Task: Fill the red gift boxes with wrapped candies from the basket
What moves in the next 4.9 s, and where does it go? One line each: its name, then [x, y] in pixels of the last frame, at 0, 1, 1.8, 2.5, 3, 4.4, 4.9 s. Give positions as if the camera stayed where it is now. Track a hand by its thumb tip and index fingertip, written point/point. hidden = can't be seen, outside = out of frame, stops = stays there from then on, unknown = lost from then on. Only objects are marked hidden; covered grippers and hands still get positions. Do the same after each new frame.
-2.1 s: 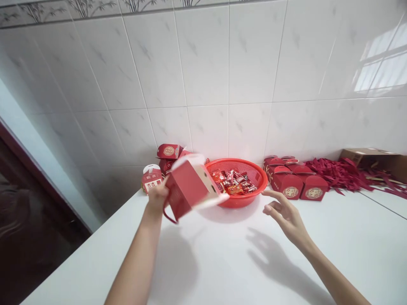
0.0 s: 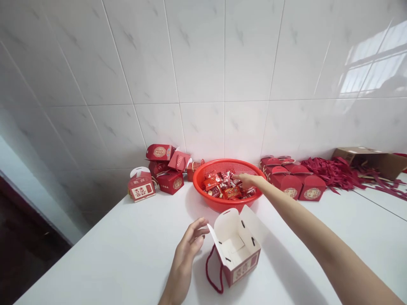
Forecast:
large red and yellow snack packet: hidden hidden [231, 192] [211, 209] [205, 233] [235, 242] [235, 242]
small red and white wrapped candy: hidden hidden hidden [228, 193] [234, 204] hidden hidden
left hand: [201, 233]/[205, 220] [205, 232]/[207, 225] [205, 234]/[208, 226] [192, 236]/[189, 215] [200, 235]/[201, 225] [209, 245]/[209, 236] [214, 249]/[217, 245]
right hand: [246, 188]/[230, 178] [235, 187]/[233, 187] [234, 189]/[236, 184] [222, 206]/[217, 195] [222, 217]/[221, 213] [247, 179]/[240, 180] [241, 195]/[241, 192]

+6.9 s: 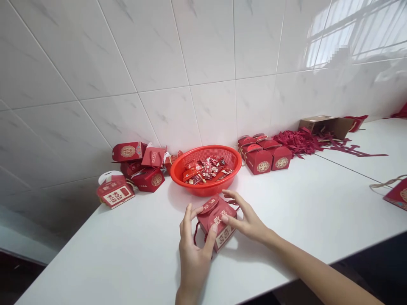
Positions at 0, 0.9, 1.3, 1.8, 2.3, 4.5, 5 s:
red gift box with red cord handles: [216, 223] [213, 227] [214, 225] [221, 251] [268, 222] [271, 170] [271, 170]
red gift box with gold cord handles: [115, 191] [115, 191] [115, 191] [115, 191] [115, 191] [122, 202] [223, 222]
left hand: [210, 223]/[191, 204] [209, 222]/[205, 212] [199, 226]/[189, 212] [214, 210]/[214, 188] [233, 246]/[235, 225] [113, 188]/[115, 189] [200, 232]/[206, 230]
right hand: [222, 216]/[220, 192] [231, 204]/[228, 198] [221, 203]/[219, 201] [222, 208]/[224, 206] [272, 182]/[272, 189] [234, 207]/[231, 206] [233, 209]/[223, 204]

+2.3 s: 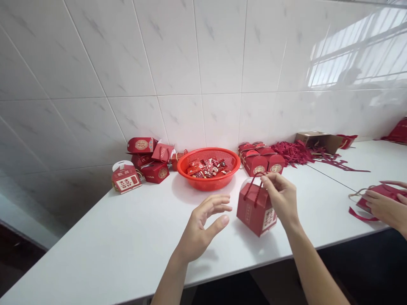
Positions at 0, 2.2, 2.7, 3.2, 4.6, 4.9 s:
red gift box with red cord handles: [257, 208] [292, 180] stops
red gift box with gold cord handles: [126, 178] [133, 188] [220, 212] [225, 214] [215, 216] [213, 212]
left hand: [228, 216]/[231, 203] [132, 172]/[133, 173] [202, 212]/[207, 211] [205, 210]/[208, 196] [215, 227]/[209, 198] [211, 221]/[205, 195]
right hand: [262, 176]/[262, 183] [231, 199]/[228, 198] [230, 196]/[222, 193] [232, 199]/[238, 203] [229, 221]/[223, 188] [220, 219]/[217, 190]

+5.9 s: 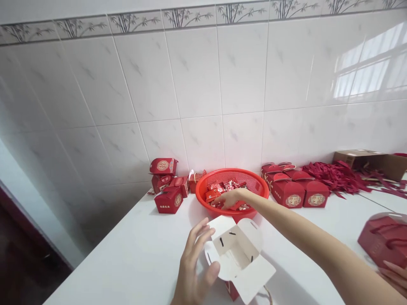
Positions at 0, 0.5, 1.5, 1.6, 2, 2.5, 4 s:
left hand: [216, 259]/[215, 231] [221, 268]/[218, 240] [222, 261]/[220, 243] [223, 263]/[220, 244] unknown
right hand: [225, 212]/[214, 207] [223, 213]/[211, 206] [243, 184]/[236, 174] [236, 190]/[228, 177] [224, 198]/[222, 188] [229, 201]/[226, 195] [237, 209]/[238, 204]

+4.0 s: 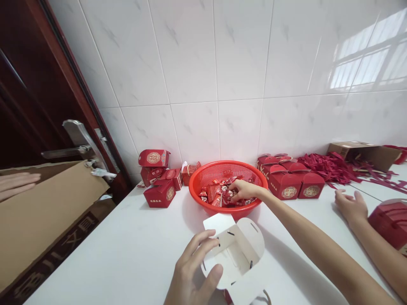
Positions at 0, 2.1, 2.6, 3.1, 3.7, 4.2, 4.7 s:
red gift box with gold cord handles: [235, 257] [234, 259] [234, 262] [234, 262] [235, 261] [237, 268] [244, 284]
handful of red patterned wrapped candies: [230, 194] [234, 262] [234, 262] [234, 262] [234, 262] [234, 262] hidden
small orange-red wrapped candy: hidden hidden [228, 189] [238, 217] hidden hidden hidden
left hand: [219, 262]/[220, 245] [215, 256]/[223, 255] [215, 256]/[224, 254] [216, 255]/[224, 255] [212, 251]/[214, 236] [226, 270]/[210, 224] outside/[240, 260]
right hand: [232, 202]/[234, 198] [215, 185]/[216, 183] [229, 190]/[230, 188] [233, 212]/[228, 208] [282, 282]/[254, 233] [256, 246]/[257, 226] [258, 242]/[253, 223]

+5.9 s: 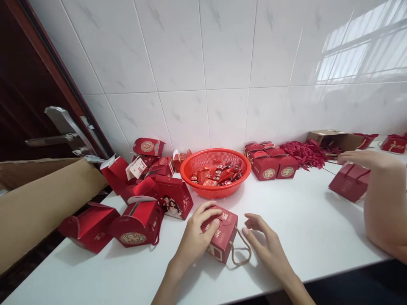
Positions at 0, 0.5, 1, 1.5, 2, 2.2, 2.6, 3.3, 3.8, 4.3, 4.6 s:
red gift box with gold cord handles: [219, 233] [219, 238] [222, 239] [232, 239] [240, 234] [241, 237] [242, 236] [246, 233] [250, 228] [277, 181] [272, 179]
left hand: [217, 219]/[223, 213] [219, 222]/[211, 206] [214, 217]/[212, 213] [195, 215]/[195, 209] [221, 231]/[223, 219] [217, 223]/[216, 214] [228, 220]/[229, 210] [250, 234]/[245, 197] [275, 244]/[253, 196] [224, 244]/[229, 237] [203, 247]/[211, 245]
right hand: [243, 227]/[242, 217] [275, 229]/[266, 210] [236, 250]/[233, 228] [249, 223]/[244, 207] [247, 226]/[245, 201] [240, 228]/[236, 203] [238, 226]/[235, 208] [243, 220]/[238, 217] [255, 201]/[253, 208] [282, 159]/[283, 166] [278, 158]/[278, 163]

